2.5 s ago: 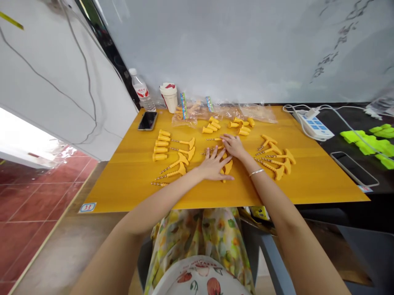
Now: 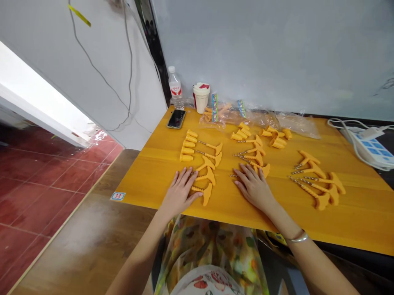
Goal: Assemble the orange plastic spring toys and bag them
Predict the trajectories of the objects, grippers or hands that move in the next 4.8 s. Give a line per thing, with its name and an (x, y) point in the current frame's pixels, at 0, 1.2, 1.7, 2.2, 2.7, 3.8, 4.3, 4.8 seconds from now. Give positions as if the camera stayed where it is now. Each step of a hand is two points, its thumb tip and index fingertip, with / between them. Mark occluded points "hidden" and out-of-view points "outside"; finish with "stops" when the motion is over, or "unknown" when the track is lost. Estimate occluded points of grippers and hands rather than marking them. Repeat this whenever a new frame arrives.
empty clear bag with blue header: (230, 113) (230, 113) (230, 113) (228, 112) (237, 47) (274, 85) (307, 120) (304, 120)
empty clear bag with blue header: (257, 116) (257, 116) (257, 116) (257, 116) (257, 116) (273, 93) (305, 122) (301, 124)
left hand: (201, 193)/(198, 172) (195, 191)/(195, 171) (198, 182)/(199, 161) (222, 123)/(227, 110) (220, 49)/(221, 34) (258, 94)/(255, 94) (302, 123)/(303, 111) (222, 127)/(223, 111)
right hand: (237, 181)/(234, 170) (236, 182)/(234, 170) (237, 183)/(235, 170) (255, 172)/(254, 160) (265, 169)/(265, 158) (264, 168)/(262, 160) (267, 167)/(266, 158) (268, 165)/(269, 157)

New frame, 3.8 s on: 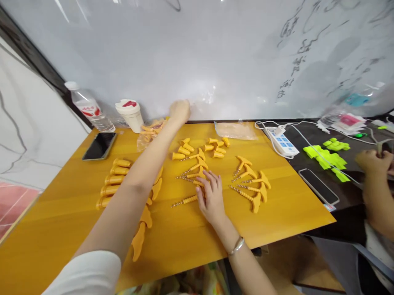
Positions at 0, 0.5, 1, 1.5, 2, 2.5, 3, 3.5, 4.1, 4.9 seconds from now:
empty clear bag with blue header: (200, 98) (236, 127) stops
empty clear bag with blue header: (202, 107) (235, 129) (231, 131) stops
clear corkscrew packaging bag: (151, 134) (151, 134) (158, 132) (157, 128) (147, 126) (146, 179) (189, 268) (200, 237) (180, 232) (168, 200)
left hand: (188, 108)/(187, 107) (233, 130)/(232, 119) (159, 146)/(158, 128) (157, 138)/(159, 132) (132, 101)/(136, 107) (120, 141)/(125, 143) (208, 230)/(209, 215) (174, 231)/(173, 202) (161, 216)/(155, 199) (155, 182)/(155, 160)
right hand: (200, 188)/(197, 179) (204, 185)/(201, 177) (204, 183)/(204, 174) (209, 181)/(208, 173) (209, 181)/(209, 173) (199, 204)/(199, 190) (236, 264)/(229, 245) (221, 233)/(217, 218) (186, 239)/(184, 203) (175, 212)/(175, 178)

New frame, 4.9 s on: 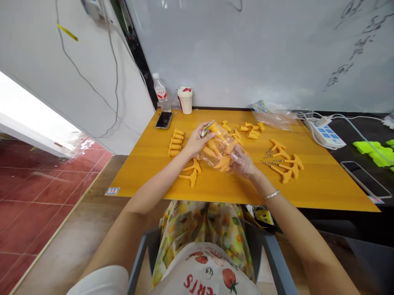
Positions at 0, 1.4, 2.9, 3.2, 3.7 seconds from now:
clear corkscrew packaging bag: (222, 149) (207, 106) (214, 115) stops
orange T-handle corkscrew: hidden (209, 177) (220, 188) (220, 191) (227, 177)
orange T-handle corkscrew: hidden (230, 151) (243, 167) (240, 166) (234, 167)
orange plastic cap: hidden (211, 163) (218, 174) (218, 181) hidden
orange plastic cap: hidden (221, 140) (230, 164) (226, 162) (226, 159)
orange plastic cap: hidden (235, 168) (258, 184) (259, 183) (255, 179)
left hand: (216, 134)/(213, 124) (188, 103)/(187, 101) (212, 187)/(217, 177) (210, 177)/(223, 178) (211, 170)/(218, 169)
right hand: (228, 154)/(224, 139) (233, 156)/(232, 153) (250, 172)/(248, 167) (248, 167)/(247, 162) (255, 166)/(256, 159)

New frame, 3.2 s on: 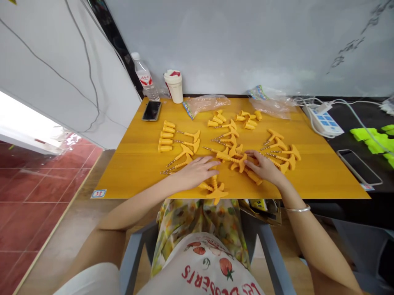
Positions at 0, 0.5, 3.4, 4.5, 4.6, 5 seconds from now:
orange T-handle corkscrew: (215, 187) (222, 173) hidden (302, 141) stops
orange T-handle corkscrew: (236, 161) (230, 165) (230, 165) (224, 172) (215, 177) (216, 179)
orange plastic cap: (222, 156) (220, 155) (220, 155) (203, 173) (201, 175) (180, 162)
left hand: (204, 174)/(218, 174) (205, 167)/(213, 165) (175, 177)/(181, 168) (209, 175)/(208, 168) (209, 180)/(208, 175) (191, 168)/(191, 167)
right hand: (244, 161)/(244, 155) (253, 162)/(253, 153) unknown

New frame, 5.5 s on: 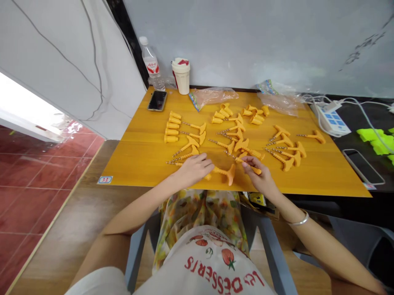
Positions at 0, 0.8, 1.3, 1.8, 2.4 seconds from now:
orange T-handle corkscrew: (225, 173) (228, 180) (230, 166) (248, 181) (267, 153)
orange T-handle corkscrew: (251, 167) (239, 167) (245, 172) (267, 186) (282, 158)
orange plastic cap: (207, 176) (202, 176) (209, 170) (175, 187) (189, 164)
orange plastic cap: (209, 174) (213, 181) (200, 188) (183, 197) (197, 167)
left hand: (209, 169)/(208, 170) (213, 187)/(216, 178) (207, 168)/(219, 162) (181, 204)/(195, 199) (198, 164)/(198, 161)
right hand: (242, 163)/(240, 162) (236, 180)/(226, 180) (231, 173)/(224, 164) (252, 193)/(245, 193) (271, 154)/(275, 144)

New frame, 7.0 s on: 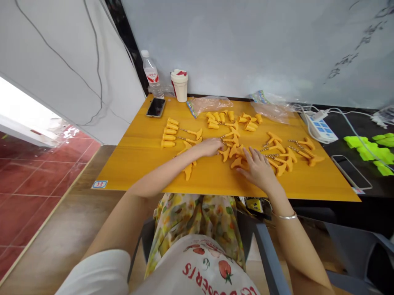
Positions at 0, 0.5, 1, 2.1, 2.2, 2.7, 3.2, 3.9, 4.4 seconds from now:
orange T-handle corkscrew: (223, 152) (231, 144) (227, 143) stops
orange T-handle corkscrew: (239, 163) (242, 156) (245, 152) (265, 160) (255, 160) (251, 156) (253, 156) (250, 170) (258, 167)
orange T-handle corkscrew: (238, 152) (238, 152) (238, 152) (238, 152) (238, 152) (238, 164) (235, 147) (230, 166) (228, 164)
orange plastic cap: (249, 172) (238, 163) (228, 154) (199, 151) (205, 147) (207, 147) (217, 155) (213, 167) (213, 164)
orange plastic cap: (250, 159) (250, 159) (250, 159) (250, 159) (250, 159) hidden hidden (219, 162) (217, 159)
left hand: (217, 153)/(221, 152) (225, 142)/(229, 139) (227, 160)/(235, 151) (202, 164)/(203, 161) (208, 160)/(209, 156) (215, 157)/(216, 155) (212, 156)/(221, 147) (207, 164)/(219, 161) (207, 163)/(217, 157)
right hand: (241, 165)/(244, 148) (245, 160)/(244, 152) (233, 151)/(228, 144) (262, 169)/(258, 171) (252, 161)/(247, 159) (238, 155)/(243, 157) (242, 152)/(243, 154) (234, 168)/(240, 161) (246, 163)/(242, 162)

